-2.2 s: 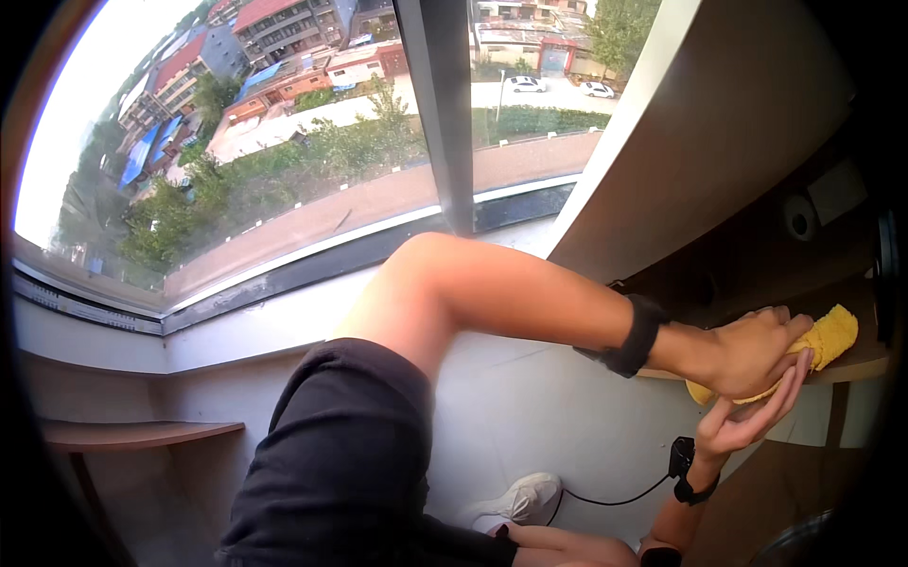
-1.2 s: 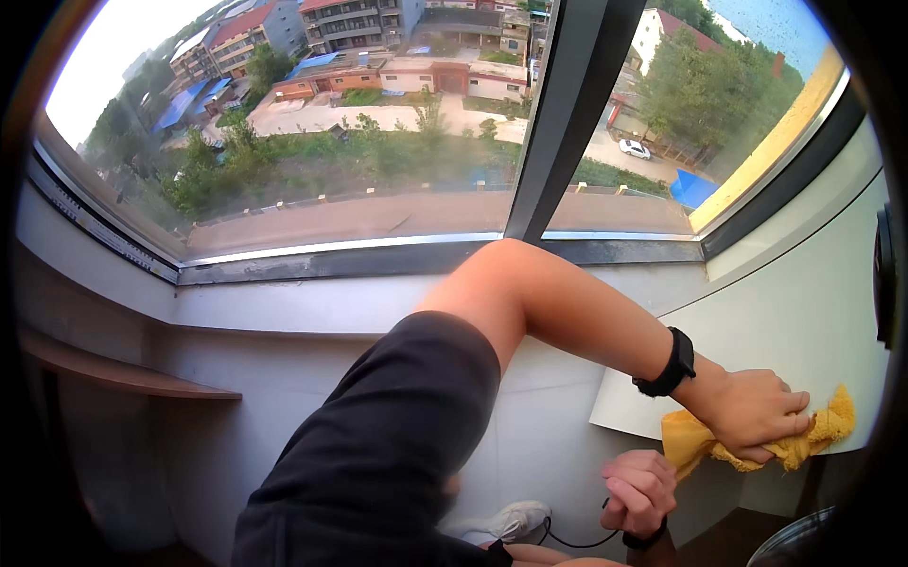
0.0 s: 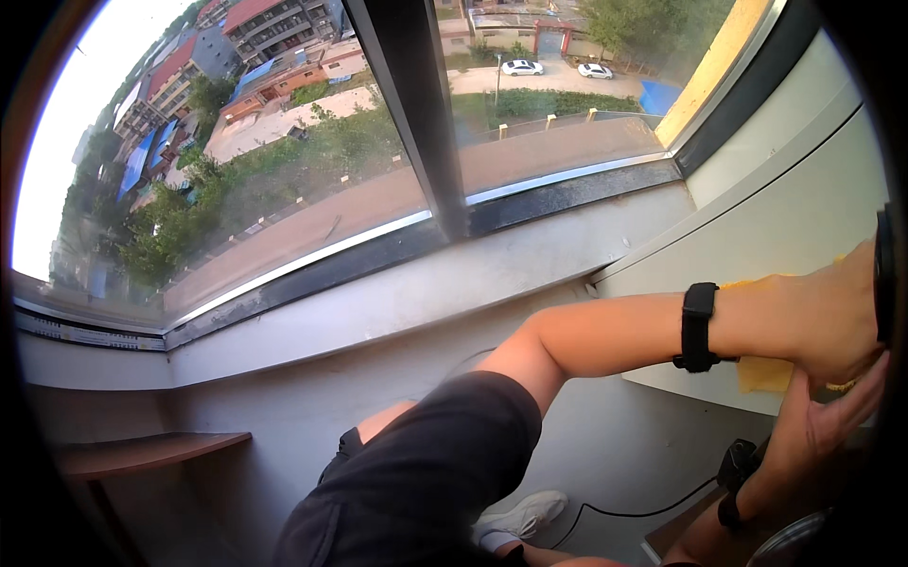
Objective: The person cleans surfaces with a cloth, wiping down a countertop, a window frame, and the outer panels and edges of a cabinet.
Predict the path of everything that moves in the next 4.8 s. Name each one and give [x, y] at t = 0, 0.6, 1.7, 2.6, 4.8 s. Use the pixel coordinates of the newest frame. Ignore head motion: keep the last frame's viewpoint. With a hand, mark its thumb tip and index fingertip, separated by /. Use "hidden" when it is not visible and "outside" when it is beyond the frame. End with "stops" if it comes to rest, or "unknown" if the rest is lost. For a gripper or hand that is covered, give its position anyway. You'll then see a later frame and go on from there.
yellow cleaning cloth: [798, 327] [827, 318] [814, 323] [684, 291] [707, 345]

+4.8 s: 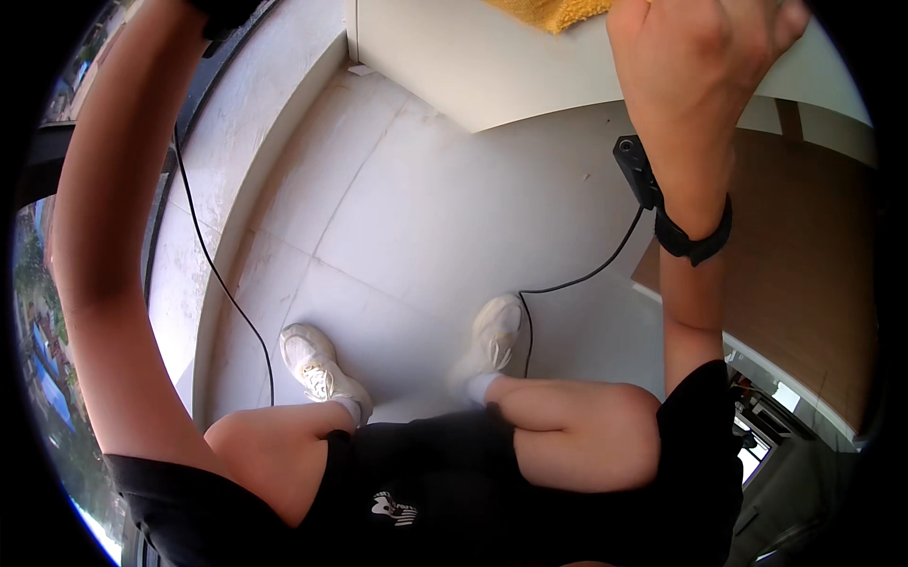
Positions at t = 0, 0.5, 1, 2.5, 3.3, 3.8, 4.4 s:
yellow cleaning cloth: [556, 11] [405, 72] [715, 67] [671, 89] [658, 84] [666, 80] [689, 67]
small white scrap: hidden hidden hidden hidden [430, 146] [454, 167] [454, 167]

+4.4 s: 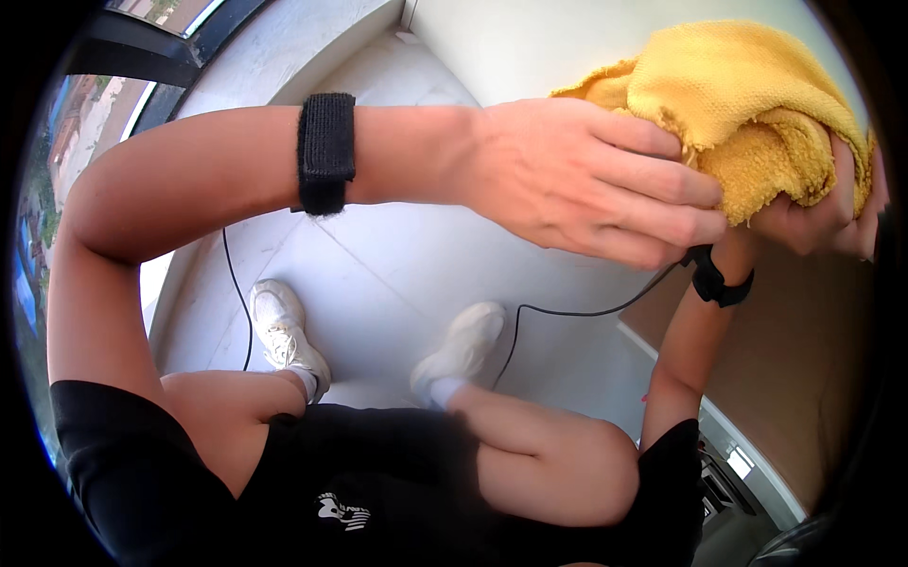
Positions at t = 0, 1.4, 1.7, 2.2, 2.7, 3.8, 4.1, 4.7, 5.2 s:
yellow cleaning cloth: [745, 116] [740, 92] [710, 83] [683, 44] [689, 33] [428, 41] [435, 36] [509, 67] [472, 27]
left hand: [632, 223]/[659, 224] [654, 106]/[743, 123] [684, 58]/[739, 84] [631, 41]/[670, 55] [660, 35]/[733, 19] [419, 23]/outside [432, 46]/[427, 32] [518, 118]/[515, 110] [441, 32]/[434, 26]
right hand: [760, 97]/[827, 122] [812, 90]/[799, 39] [784, 75]/[765, 33] [730, 63]/outside [730, 27]/outside [440, 4]/outside [449, 9]/outside [525, 83]/[504, 61] [488, 55]/[466, 24]

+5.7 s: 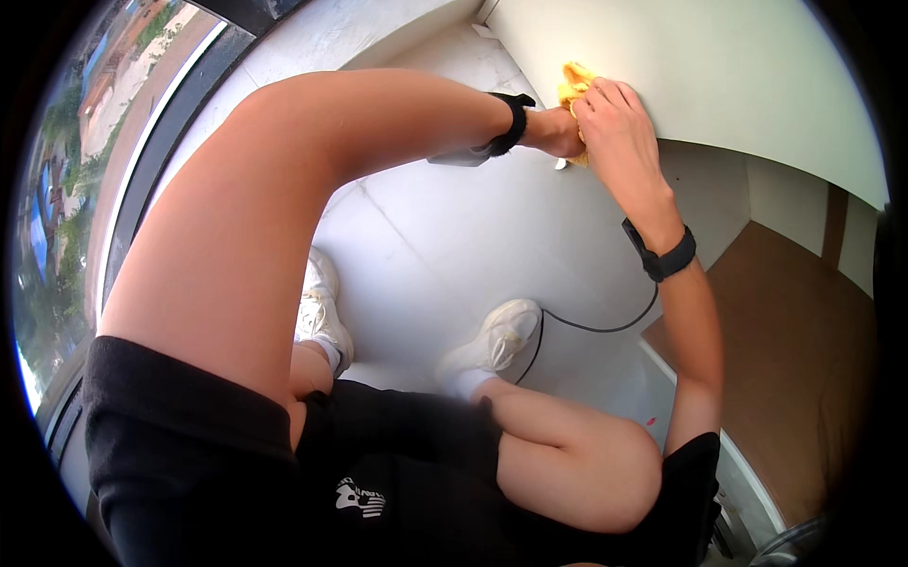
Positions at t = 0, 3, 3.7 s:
yellow cleaning cloth: [576, 94] [721, 42] [862, 170]
left hand: [590, 149]/[597, 145] outside unknown
right hand: [593, 121]/[588, 111] [719, 62]/[722, 36] unknown

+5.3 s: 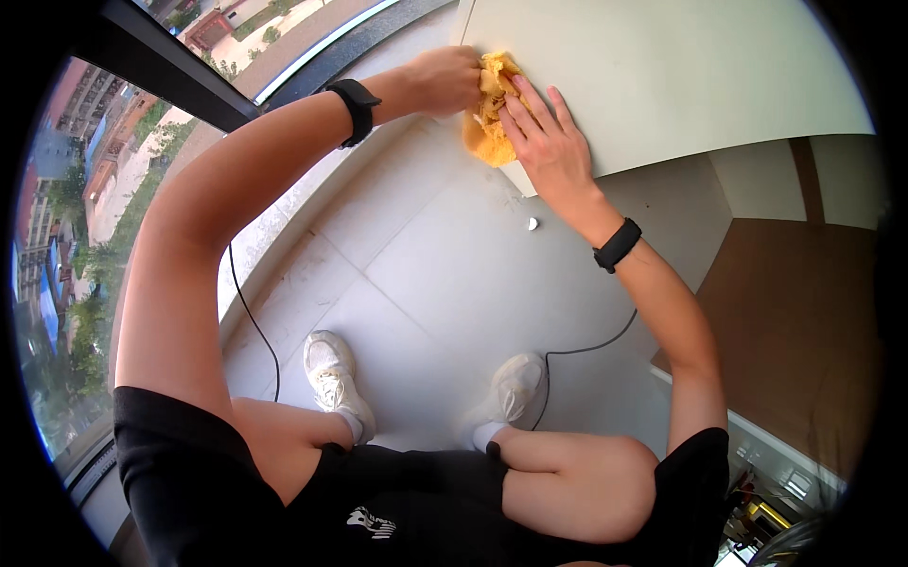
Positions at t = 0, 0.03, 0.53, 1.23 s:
yellow cleaning cloth: [492, 108] [494, 104] outside hidden
right hand: [523, 133]/[512, 109] [527, 128]/[514, 104] [685, 3]/outside [766, 113]/[828, 142]

